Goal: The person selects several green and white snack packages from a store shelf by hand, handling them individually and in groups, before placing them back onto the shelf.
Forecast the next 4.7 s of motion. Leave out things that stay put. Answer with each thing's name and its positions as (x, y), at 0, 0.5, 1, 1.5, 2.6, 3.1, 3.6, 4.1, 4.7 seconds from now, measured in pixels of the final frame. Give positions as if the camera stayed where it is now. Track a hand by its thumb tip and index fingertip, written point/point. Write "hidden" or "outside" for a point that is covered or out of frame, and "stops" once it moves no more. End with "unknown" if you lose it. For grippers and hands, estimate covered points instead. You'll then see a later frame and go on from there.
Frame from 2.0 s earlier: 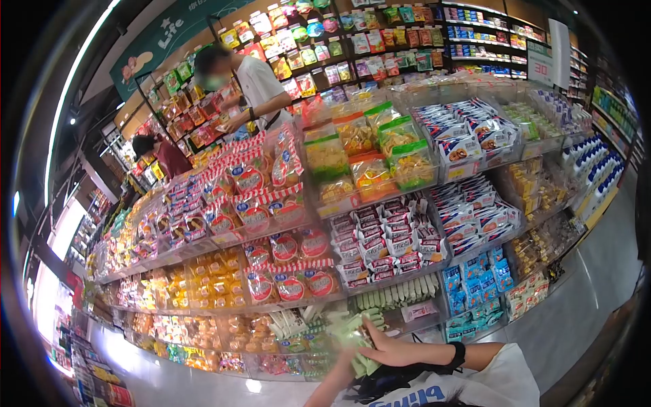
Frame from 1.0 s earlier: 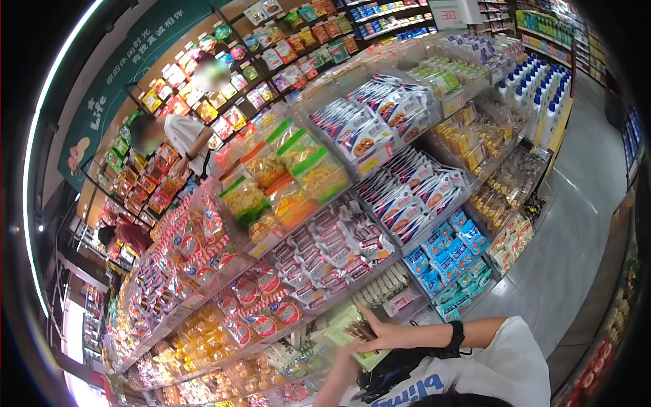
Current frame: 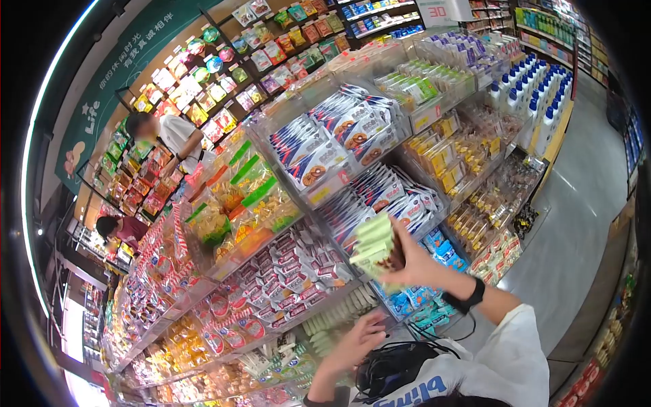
bunch of light green snack packs: (376, 247) (385, 195) (391, 204) stops
bunch of light green snack packs: hidden hidden hidden (323, 343) (309, 353) (277, 370) (248, 399) outside (264, 405)
light green snack pack: hidden hidden hidden hidden hidden hidden (315, 348) (313, 350) (263, 403)
left hand: (382, 334)/(380, 314) (357, 357)/(356, 345) (350, 361)/(343, 351) (323, 353)/(318, 343) (301, 354)/(300, 352) (281, 386)/(278, 378) outside outside outside/(268, 406)
right hand: (381, 277)/(386, 221) (403, 194)/(382, 173) (408, 216)/(386, 188) (433, 281)/(426, 273) (343, 361)/(329, 351) (285, 376)/(286, 370) (323, 353)/(319, 345) (316, 345)/(317, 342) (257, 387)/(261, 388)

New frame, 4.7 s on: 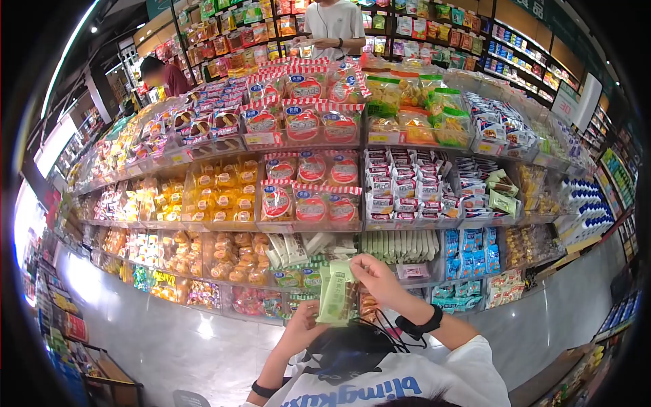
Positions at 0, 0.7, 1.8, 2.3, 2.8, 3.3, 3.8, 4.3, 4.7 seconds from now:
bunch of light green snack packs: (334, 295) (328, 314) (286, 301) (307, 308) (284, 308) (271, 303) (294, 302) (341, 307) (347, 298)
light green snack pack: hidden hidden (360, 259) (312, 305) hidden hidden hidden hidden hidden
light green snack pack: hidden hidden hidden hidden hidden hidden (372, 255) (347, 311) hidden
left hand: (327, 326)/(321, 302) (331, 330)/(322, 313) (291, 309)/(283, 296) (321, 322)/(310, 295) (297, 321)/(287, 299) (283, 313)/(271, 296) (300, 309)/(295, 296) (340, 309)/(343, 294) (347, 306)/(355, 291)
right hand: (352, 266)/(352, 269) (357, 270)/(360, 268) (374, 251)/(372, 244) (318, 294)/(318, 283) (369, 285)/(374, 282) (368, 280)/(377, 269) (390, 251)/(386, 247) (366, 286)/(361, 283) (363, 293)/(373, 264)

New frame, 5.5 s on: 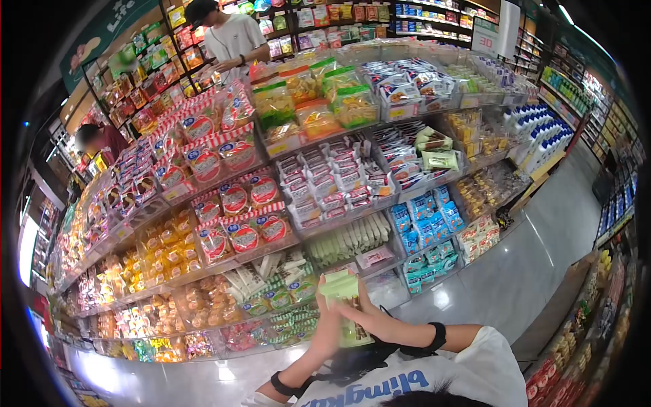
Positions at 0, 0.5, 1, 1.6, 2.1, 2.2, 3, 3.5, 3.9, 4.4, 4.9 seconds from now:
bunch of light green snack packs: (345, 303) (395, 279) (410, 297) (385, 282) stops
left hand: (336, 298)/(320, 276) (372, 269)/(373, 264) (338, 340)/(339, 339) (354, 353)/(351, 352) (376, 292)/(367, 288) (369, 281)/(361, 274) (339, 266)/(324, 258) (342, 273)/(337, 265) (341, 275)/(326, 253) (338, 267)/(329, 253) (336, 274)/(337, 265)
right hand: (339, 306)/(348, 272) (401, 276)/(397, 248) (409, 300)/(405, 270) (387, 292)/(392, 278) (467, 322)/(470, 324) (470, 331)/(473, 334) (431, 290)/(434, 285) (386, 278)/(385, 271) (355, 265)/(352, 259) (349, 263)/(347, 259) (339, 248)/(335, 258)

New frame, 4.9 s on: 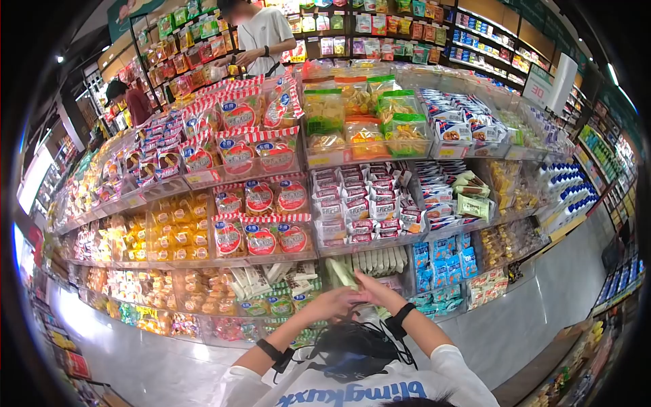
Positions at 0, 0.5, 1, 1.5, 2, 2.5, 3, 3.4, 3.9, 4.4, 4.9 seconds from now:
bunch of light green snack packs: (342, 273) (336, 283) (268, 311) (271, 326) (275, 329) (280, 322) (275, 314) (271, 323) (263, 338) (268, 336) (285, 325)
light green snack pack: hidden hidden hidden hidden hidden (319, 286) (278, 320) hidden hidden hidden hidden
left hand: (347, 300)/(349, 290) (330, 290)/(329, 287) (264, 311)/(269, 309) (266, 326)/(271, 323) (272, 330)/(275, 327) (279, 322)/(277, 315) (261, 314)/(280, 305) (269, 324)/(265, 316) (260, 338)/(257, 331) (266, 336)/(260, 329) (283, 325)/(280, 318)
right hand: (355, 273)/(347, 280) (341, 290)/(336, 279) (334, 287)/(330, 288) (327, 294)/(328, 288) (330, 300)/(336, 294) (334, 300)/(328, 287) (288, 335)/(274, 312) (312, 307)/(310, 298) (338, 281)/(332, 260) (339, 278)/(337, 264) (353, 294)/(351, 287)

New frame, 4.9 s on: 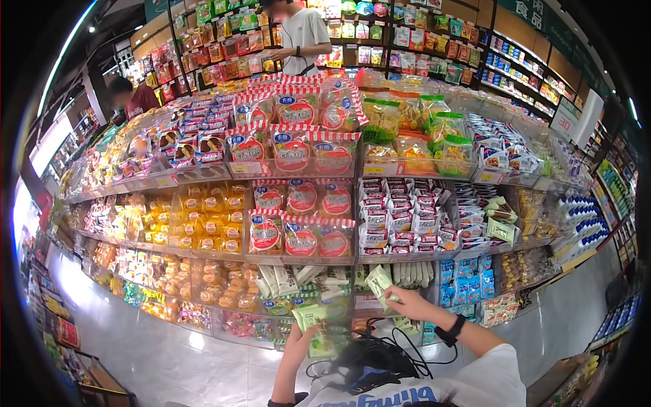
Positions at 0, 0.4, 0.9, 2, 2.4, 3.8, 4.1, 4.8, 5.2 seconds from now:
bunch of light green snack packs: (315, 329) (341, 323) (337, 325) (353, 309) (355, 316) (371, 359) (338, 339) (320, 338) (326, 336)
light green snack pack: (382, 288) (350, 314) (342, 328) hidden hidden hidden hidden hidden hidden
left hand: (314, 328)/(310, 320) (339, 323)/(332, 308) (334, 324)/(328, 308) (342, 320)/(337, 303) (349, 324)/(336, 305) (366, 366)/(370, 361) (338, 347)/(342, 335) (318, 342)/(321, 331) (326, 338)/(331, 327)
right hand: (388, 303)/(386, 296) (369, 343)/(358, 333) (354, 357)/(343, 338) (356, 330)/(381, 274) (356, 325)/(367, 285) (382, 341)/(366, 324) (375, 304)/(371, 298) (369, 295)/(367, 278) (393, 296)/(390, 289)

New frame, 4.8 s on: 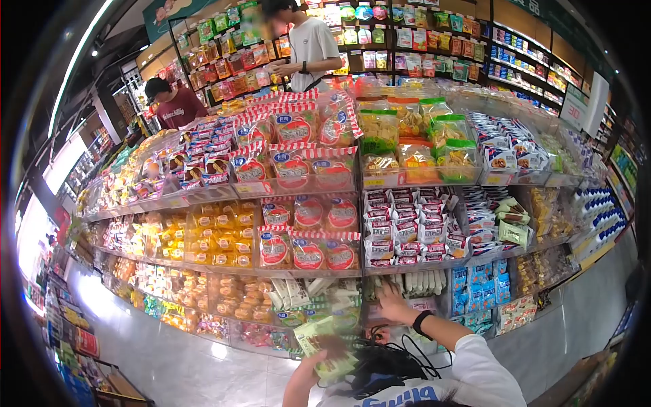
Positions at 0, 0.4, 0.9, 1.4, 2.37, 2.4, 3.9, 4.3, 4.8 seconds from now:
bunch of light green snack packs: (325, 349) (331, 347) (343, 346) (380, 353) (501, 303) (503, 303) (507, 272) (509, 273) (503, 274)
light green snack pack: hidden (383, 299) (344, 353) hidden hidden hidden hidden hidden hidden
left hand: (323, 353)/(328, 342) (330, 349)/(336, 339) (356, 355)/(358, 341) (388, 360)/(385, 338) (502, 297)/(484, 293) (506, 296)/(488, 291) (500, 294)/(498, 266) (504, 293)/(497, 264) (496, 299)/(492, 275)
right hand: (380, 305)/(377, 288) (397, 309)/(393, 302) (359, 392)/(357, 382) (387, 371)/(396, 348) (512, 300)/(503, 290) (512, 300)/(503, 290) (516, 278)/(521, 268) (512, 283)/(520, 270) (508, 286)/(516, 273)

